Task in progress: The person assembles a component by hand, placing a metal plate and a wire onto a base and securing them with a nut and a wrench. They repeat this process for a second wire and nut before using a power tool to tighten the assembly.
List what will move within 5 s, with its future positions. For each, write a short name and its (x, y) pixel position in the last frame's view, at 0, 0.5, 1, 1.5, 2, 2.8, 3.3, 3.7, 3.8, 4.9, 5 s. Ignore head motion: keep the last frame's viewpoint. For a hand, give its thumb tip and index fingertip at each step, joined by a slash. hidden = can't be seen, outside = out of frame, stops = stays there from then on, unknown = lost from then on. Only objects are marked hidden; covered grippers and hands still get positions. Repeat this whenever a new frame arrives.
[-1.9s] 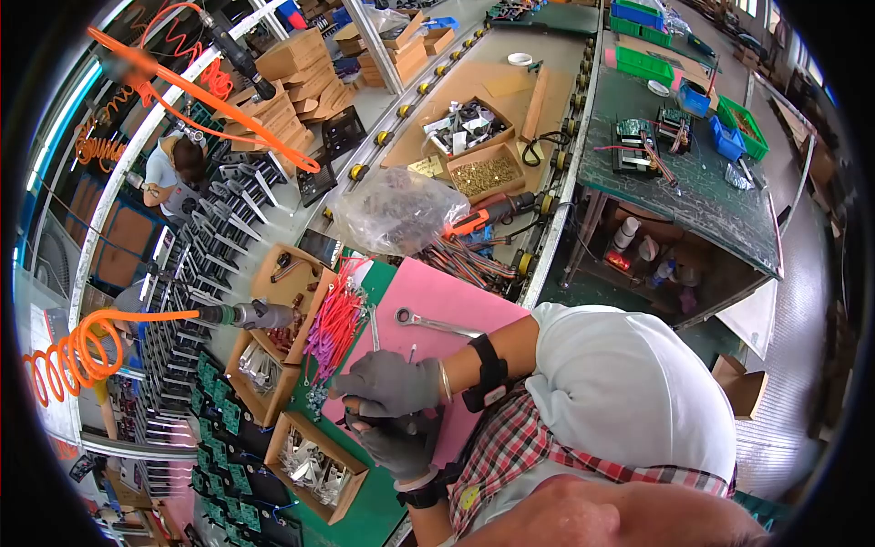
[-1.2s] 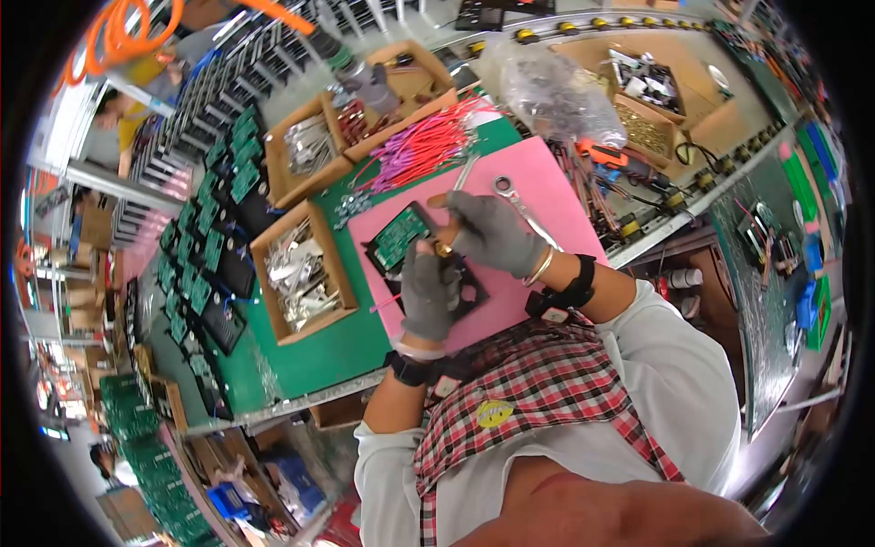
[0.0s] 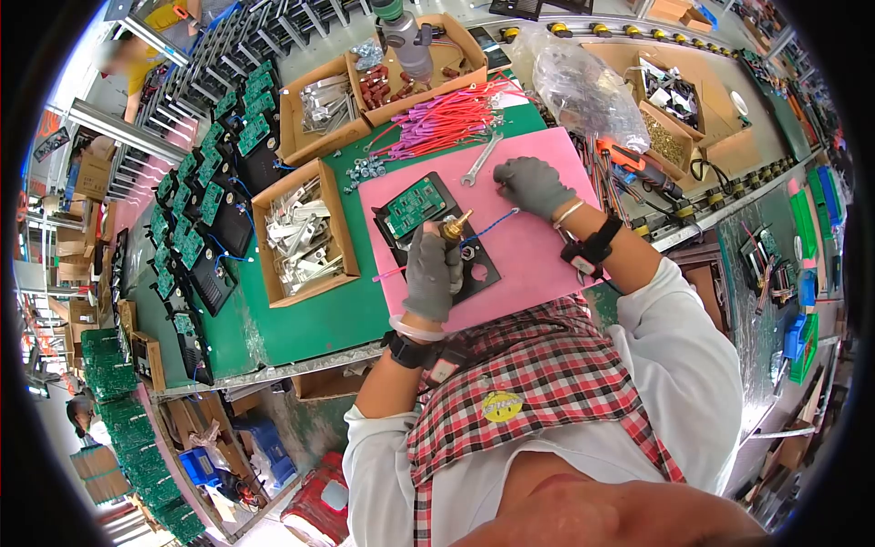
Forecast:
brass terminal socket with black collar: (453, 230) (448, 222) (450, 227) (459, 231) (448, 233) (446, 237) (453, 247) (448, 247) (448, 243) (453, 249) (452, 252)
small brass nut: (499, 178) (477, 179) stops
left hand: (427, 224)/(450, 235) (429, 224)/(452, 230) (422, 226)/(444, 229) (438, 230)/(445, 224) (423, 229)/(445, 237) (421, 232)/(441, 238) (433, 238)/(449, 235) (424, 240)/(449, 250) (419, 238)/(449, 251) (429, 245)/(452, 246) (432, 248)/(449, 244)
right hand: (503, 187)/(503, 176) (455, 226)/(446, 203) (462, 224)/(455, 184) (458, 232)/(453, 204) (457, 242)/(447, 216) (458, 241)/(451, 222) (456, 250)/(454, 231) (460, 256)/(454, 231) (460, 255)/(455, 231) (470, 253)/(461, 237) (466, 257)/(455, 243)

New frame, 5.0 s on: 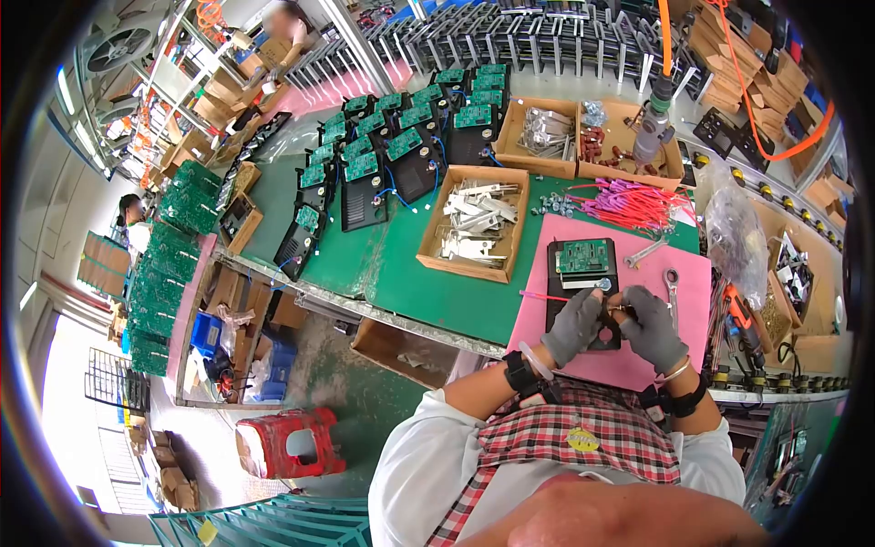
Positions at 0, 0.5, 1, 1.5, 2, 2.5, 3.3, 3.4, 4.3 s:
brass terminal socket with black collar: (611, 306) (612, 304) (612, 302) (612, 305) (613, 303) (611, 303) (586, 299) (583, 302) (594, 317)
left hand: (602, 295)/(607, 301) (598, 291)/(605, 297) (595, 292)/(603, 298) (597, 297)/(602, 291) (594, 291)/(603, 302) (593, 300)/(599, 291) (570, 283)/(580, 309) (569, 285)/(576, 315) (574, 295)/(588, 324)
right hand: (620, 316)/(619, 301) (619, 316)/(619, 303) (625, 311)/(626, 297) (622, 315)/(626, 301) (621, 306)/(623, 290) (620, 306)/(619, 291) (663, 290)/(662, 280) (654, 304)/(653, 291) (617, 326)/(620, 299)

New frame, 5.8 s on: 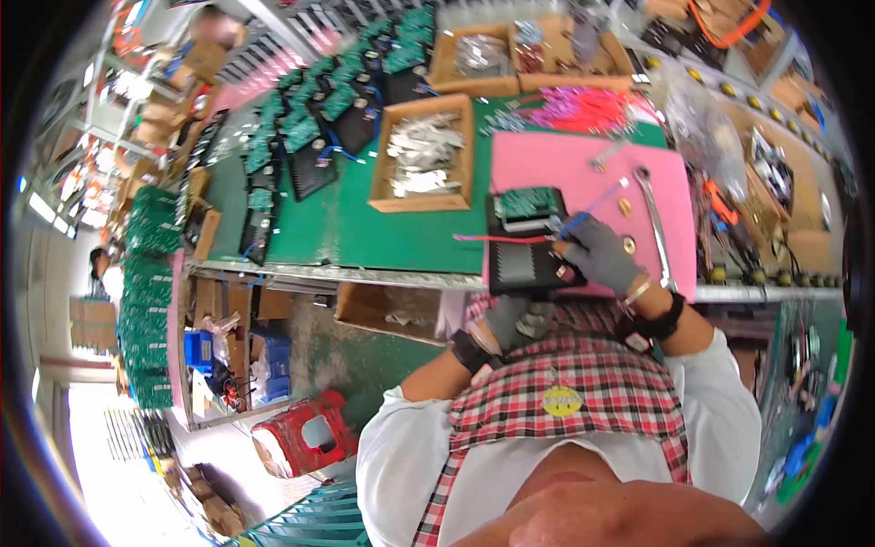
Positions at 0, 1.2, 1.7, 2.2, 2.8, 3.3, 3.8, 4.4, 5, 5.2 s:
black panel with green circuit board and wires: (533, 241) (526, 228) (531, 214) (539, 207) (541, 206) (541, 206) (542, 207) stops
brass terminal socket with black collar: hidden (555, 266) (553, 252) (566, 243) stops
black round nut: (629, 245) (629, 245) (620, 245) (592, 251) (566, 239) stops
left hand: (538, 290)/(531, 303) (529, 270)/(554, 279) (541, 269)/(560, 269) (557, 253)/(577, 254) (552, 253)/(579, 261) (554, 256)/(578, 259) (556, 254)/(578, 258) (555, 254)/(580, 260) (554, 254)/(575, 253) (551, 254)/(574, 252)
right hand: (558, 251)/(560, 236) (553, 254)/(553, 243) (618, 247)/(619, 231) (599, 266)/(591, 249) (571, 252)/(558, 233) (576, 254)/(561, 225) (577, 252)/(570, 238) (576, 252)/(574, 237) (652, 214)/(650, 207) (633, 211)/(638, 200)

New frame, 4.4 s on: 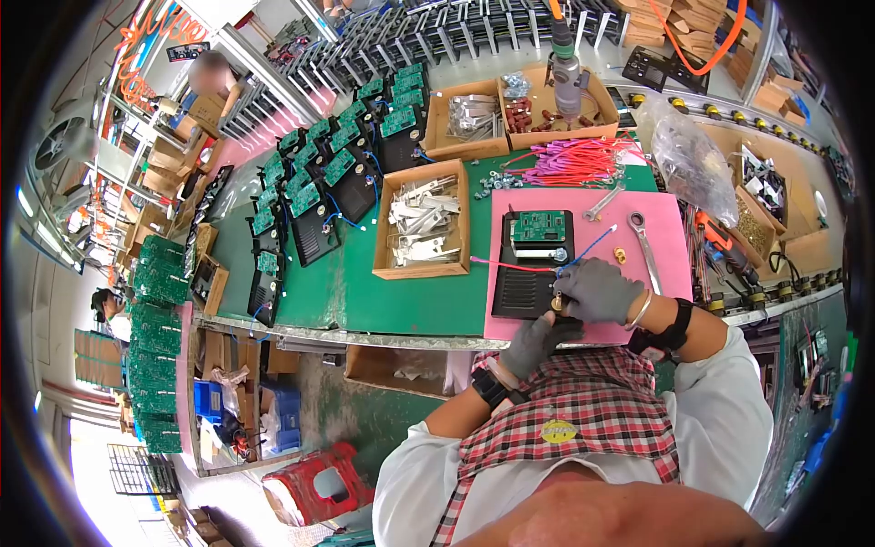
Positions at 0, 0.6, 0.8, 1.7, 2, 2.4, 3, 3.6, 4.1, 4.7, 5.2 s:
brass terminal socket with black collar: (558, 302) (558, 301) (558, 300) (555, 301) (556, 302) (557, 301) (558, 303) (558, 303) (567, 298) (566, 294) (571, 288)
large silver ratchet wrench: (648, 256) (648, 256) (648, 256) (648, 256) (648, 256) (648, 256) (648, 256) (648, 256) (648, 256) (666, 252) (598, 285)
left hand: (548, 312)/(574, 314) (547, 312)/(568, 307) (544, 312)/(567, 306) (546, 312)/(571, 313) (543, 313)/(570, 309) (545, 311)/(571, 310) (546, 313)/(573, 311) (545, 313)/(570, 316) (533, 316)/(544, 301) (513, 277)/(514, 277) (512, 277)/(515, 277)
right hand: (568, 308)/(566, 293) (641, 259)/(639, 252) (623, 258)/(627, 247) (557, 305)/(557, 294) (560, 298)/(568, 285) (566, 295)/(572, 286) (568, 304)/(576, 294) (565, 307)/(564, 295) (606, 289)/(610, 273) (672, 267)/(669, 258) (611, 284)/(619, 288)

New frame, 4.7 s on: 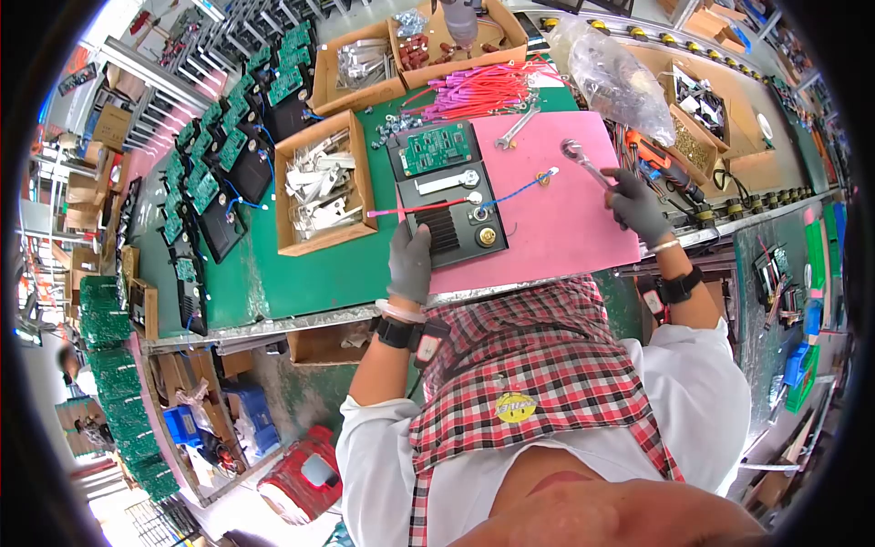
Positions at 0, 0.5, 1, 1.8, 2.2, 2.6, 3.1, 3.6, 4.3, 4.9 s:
large silver ratchet wrench: (599, 176) (522, 222) (520, 213) (531, 231) (536, 220) (576, 225) stops
flat silver metal plate: hidden hidden hidden hidden hidden hidden (435, 214) (474, 234) stops
brass washer: (543, 179) (543, 179) (543, 179) (543, 179) (543, 179) (543, 179) (543, 179) (538, 186) (542, 173) (488, 232)
left hand: (424, 228)/(426, 227) (424, 227)/(428, 226) (420, 215)/(430, 217) (424, 217)/(430, 225) (436, 223)/(430, 224) (316, 208)/(310, 198) (414, 232)/(420, 232) (453, 238)/(456, 245) stops
right hand: (608, 192)/(602, 182) (538, 219)/(548, 221) (531, 211)/(549, 215) (545, 235)/(549, 234) (546, 235)/(566, 232) (590, 232)/(592, 220) (554, 176)/(554, 167) (540, 198)/(536, 187) (530, 232)/(528, 213) (499, 234)/(490, 224)

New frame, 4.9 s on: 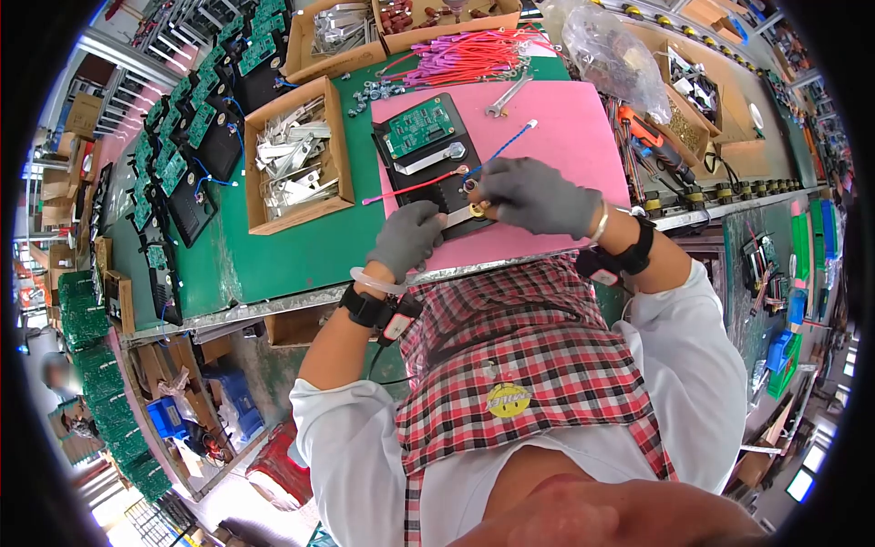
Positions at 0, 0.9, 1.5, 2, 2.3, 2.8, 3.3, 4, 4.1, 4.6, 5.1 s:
large silver ratchet wrench: (573, 204) (573, 204) (573, 204) (573, 204) (573, 204) (573, 204) (573, 204) (573, 204) (573, 204) (568, 203) (551, 193)
small brass nut: (503, 115) (503, 115) (503, 115) (501, 115) (531, 109) (478, 207) stops
right hand: (489, 210)/(479, 199) (493, 221)/(497, 204) (485, 217)/(483, 200) (516, 114)/(503, 106) (534, 120)/(532, 114) (485, 211)/(484, 199) (487, 214)/(495, 199) (489, 227)/(486, 204) (494, 218)/(493, 199) (526, 202)/(526, 172) (552, 204)/(539, 182)

